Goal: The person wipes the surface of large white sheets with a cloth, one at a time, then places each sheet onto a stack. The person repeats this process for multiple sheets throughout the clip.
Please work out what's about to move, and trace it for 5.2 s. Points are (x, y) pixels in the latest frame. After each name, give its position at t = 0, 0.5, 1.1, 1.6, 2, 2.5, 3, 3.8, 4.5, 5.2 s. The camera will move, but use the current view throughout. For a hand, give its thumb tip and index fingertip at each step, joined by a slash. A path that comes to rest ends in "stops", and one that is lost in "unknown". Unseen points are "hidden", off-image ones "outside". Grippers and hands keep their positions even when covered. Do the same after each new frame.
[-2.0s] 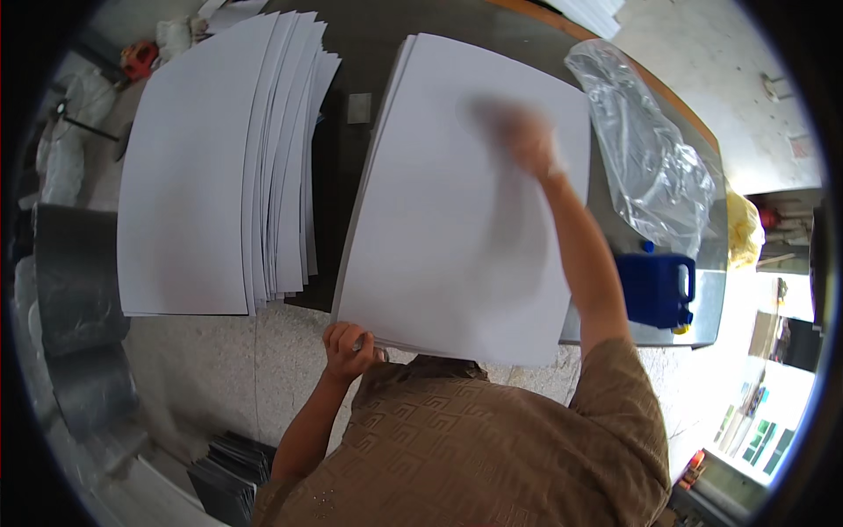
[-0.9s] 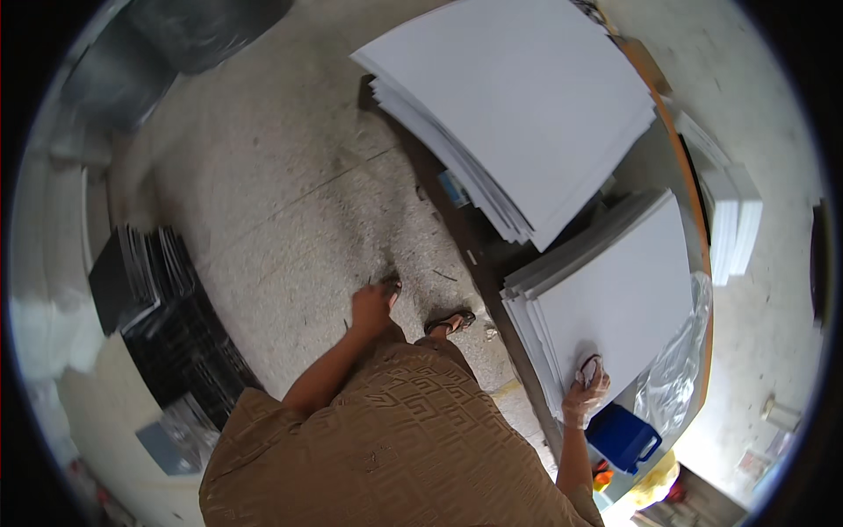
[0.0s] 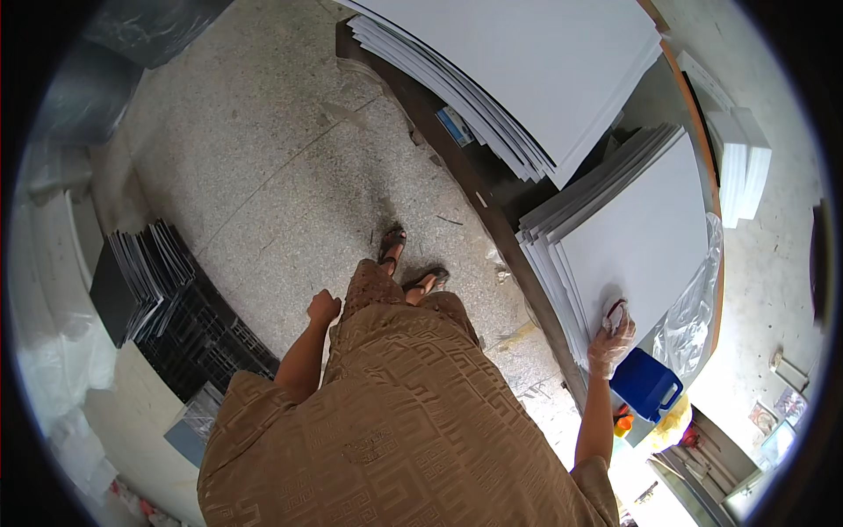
white cloth with red trim: (615, 318) (616, 311) (622, 315) (624, 323) (623, 317) (621, 321) (627, 303) (665, 228) (571, 347) (702, 225)
left hand: (338, 301)/(327, 299) (328, 341)/(318, 340) (314, 368)/(304, 367) (304, 364)/(298, 360) (284, 322)/(278, 318) (291, 324)/(288, 320) (476, 299)/(491, 288) (542, 309)/(552, 301) (540, 302)/(549, 298) (522, 302)/(526, 301)
right hand: (609, 319)/(624, 306) (609, 314)/(625, 300) (615, 318)/(629, 307) (618, 324)/(630, 317) (616, 320)/(628, 314) (613, 324)/(627, 316) (611, 305)/(632, 297) (659, 234)/(670, 224) (570, 347)/(583, 332) (699, 224)/(704, 224)

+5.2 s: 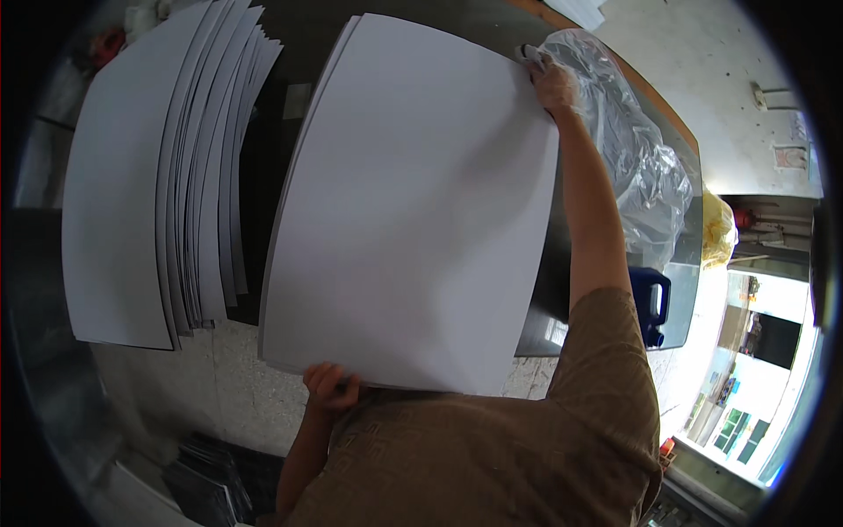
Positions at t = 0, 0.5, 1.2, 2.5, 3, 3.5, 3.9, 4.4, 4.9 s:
white cloth with red trim: (533, 59) (483, 365) (510, 335) (486, 341) (340, 311) (314, 263) (373, 18) (357, 337) (430, 39)
large white sheet: (415, 198) (415, 198) (418, 204) (125, 179) (130, 186) stops
left hand: (355, 375)/(351, 377) (364, 369)/(356, 353) (268, 301)/(250, 274) (101, 287)/(103, 278) (308, 362)/(304, 352) (345, 357)/(337, 349) (348, 375)/(340, 370) (336, 359)/(332, 363) (340, 369)/(336, 373)
right hand: (526, 64)/(537, 56) (481, 373)/(495, 351) (510, 329)/(520, 310) (476, 345)/(499, 325) (346, 331)/(334, 300) (329, 277)/(308, 251) (366, 28)/(377, 12) (366, 338)/(351, 317) (424, 57)/(433, 37)

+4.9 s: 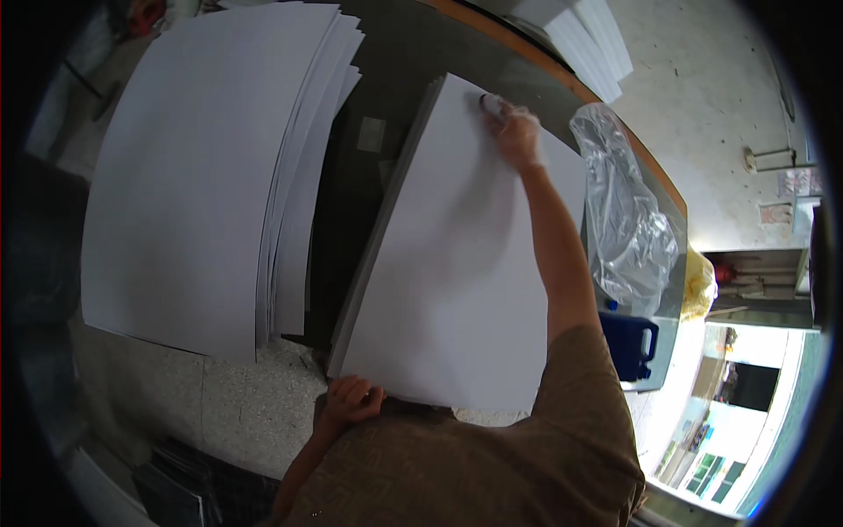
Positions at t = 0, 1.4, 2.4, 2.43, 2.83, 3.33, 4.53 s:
white cloth with red trim: (495, 108) (536, 160) (571, 146) (572, 147) (539, 331) (545, 357) (547, 376)
large white sheet: (461, 250) (461, 250) (461, 250) (461, 250) (461, 250) (476, 252) (187, 133)
left hand: (379, 391)/(378, 394) (363, 387)/(366, 393) (370, 385)/(372, 389) (373, 380)/(376, 385) (390, 374)/(388, 370) (372, 352)/(349, 328) (122, 302)/(118, 283)
right hand: (488, 123)/(497, 106) (530, 175)/(538, 159) (562, 143)/(565, 134) (568, 149)/(573, 141) (527, 340)/(544, 320) (544, 355)/(557, 345) (546, 373)/(561, 363)

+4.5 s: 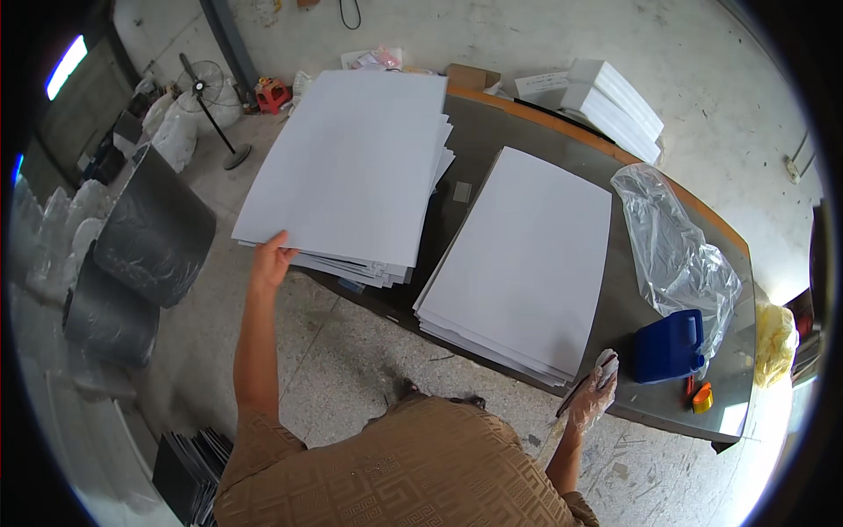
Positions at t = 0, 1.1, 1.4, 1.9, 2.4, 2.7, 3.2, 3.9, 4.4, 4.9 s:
white cloth with red trim: (599, 375) (447, 298) (462, 260) (508, 149) (467, 341) (495, 249) (531, 170) (542, 201) (544, 281) (581, 238)
large white sheet: (353, 161) (338, 178) stops
left hand: (283, 231)/(284, 222) (453, 352)/(454, 332) (457, 358)/(455, 336) (444, 363)/(445, 360) (448, 356)/(447, 345) (446, 359)/(446, 351) (432, 360)/(433, 356) (443, 358)/(440, 351) (448, 351)/(437, 343) (442, 355)/(434, 349)
right hand: (597, 370)/(612, 365) (448, 311)/(448, 287) (464, 278)/(462, 254) (503, 150)/(512, 145) (467, 353)/(468, 332) (498, 261)/(497, 240) (525, 178)/(531, 168) (539, 209)/(540, 197) (541, 292)/(541, 276) (579, 249)/(584, 231)

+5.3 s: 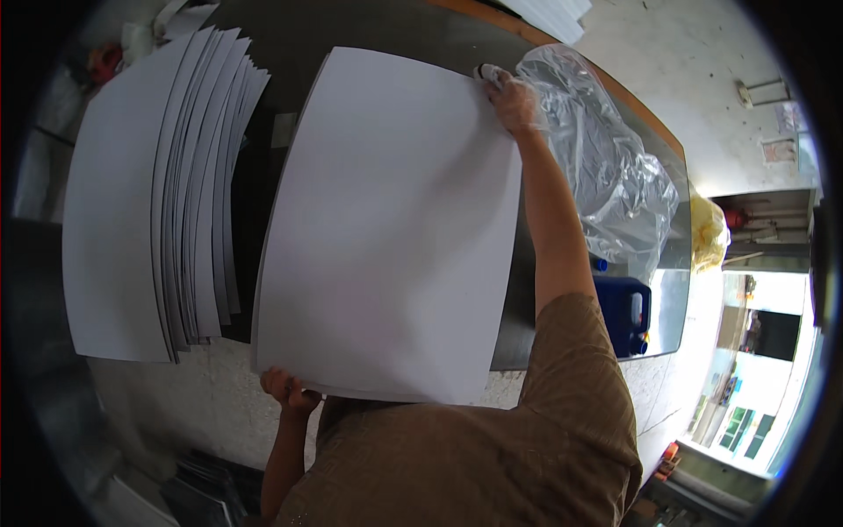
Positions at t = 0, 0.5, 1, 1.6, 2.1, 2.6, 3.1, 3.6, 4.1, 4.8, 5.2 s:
white cloth with red trim: (491, 78) (463, 396) (480, 322) (470, 316) (488, 319) (521, 396) (490, 427) (435, 462) (448, 461) (437, 464) (436, 468)
large white sheet: (395, 217) (395, 217) (395, 217) (398, 220) (392, 201) (102, 150) (131, 181) (117, 216) stops
left hand: (315, 375)/(296, 380) (310, 377)/(298, 360) (302, 337)/(277, 316) (260, 319)/(246, 296) (345, 339)/(324, 301) (85, 293)/(86, 279) (93, 305)/(90, 316) (388, 449)/(437, 462) (430, 465)/(451, 456) (423, 485)/(418, 432) (419, 471)/(428, 432)
right hand: (484, 85)/(496, 73) (459, 406)/(468, 388) (466, 332)/(486, 313) (459, 329)/(481, 307) (484, 328)/(506, 310) (556, 377)/(528, 368) (537, 408)/(500, 390) (461, 422)/(416, 432) (472, 464)/(426, 450) (418, 468)/(476, 448) (513, 481)/(462, 393)

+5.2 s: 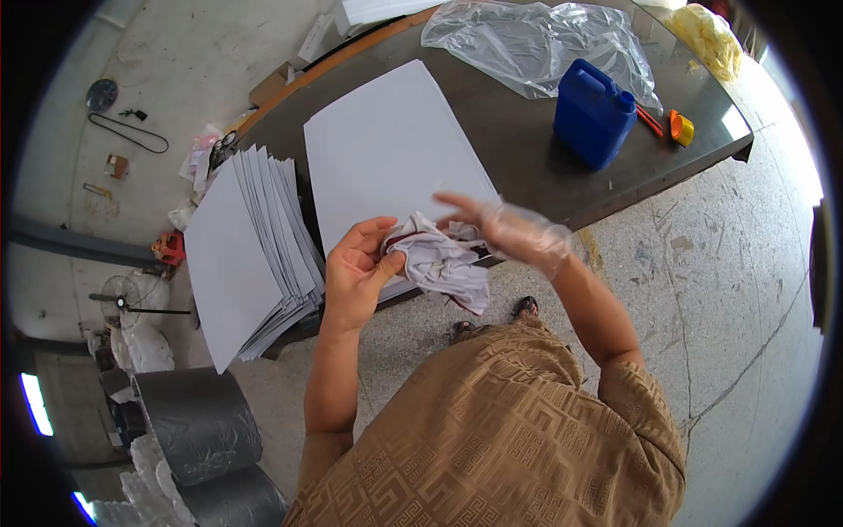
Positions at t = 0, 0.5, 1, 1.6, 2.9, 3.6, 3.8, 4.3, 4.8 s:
white cloth with red trim: (437, 261) (449, 259) (429, 211) (377, 243) (328, 111) (364, 161) (350, 95) (459, 252) (379, 78)
large white sheet: (393, 165) (393, 165) (393, 165) (393, 165) (406, 194) (398, 185) (396, 192) (400, 176) (394, 182)
left hand: (402, 251)/(399, 220) (433, 261)/(439, 250) (377, 262)/(360, 241) (388, 315)/(375, 299) (413, 320)/(411, 317) (407, 314)/(400, 312) (403, 318)/(399, 317) (394, 307)/(390, 303) (408, 316)/(386, 315)
right hand: (487, 222)/(440, 204) (465, 214)/(433, 226) (434, 206)/(422, 186) (382, 251)/(373, 207) (327, 117)/(323, 104) (373, 168)/(363, 155) (343, 104)/(344, 92) (459, 280)/(436, 259) (375, 87)/(372, 77)

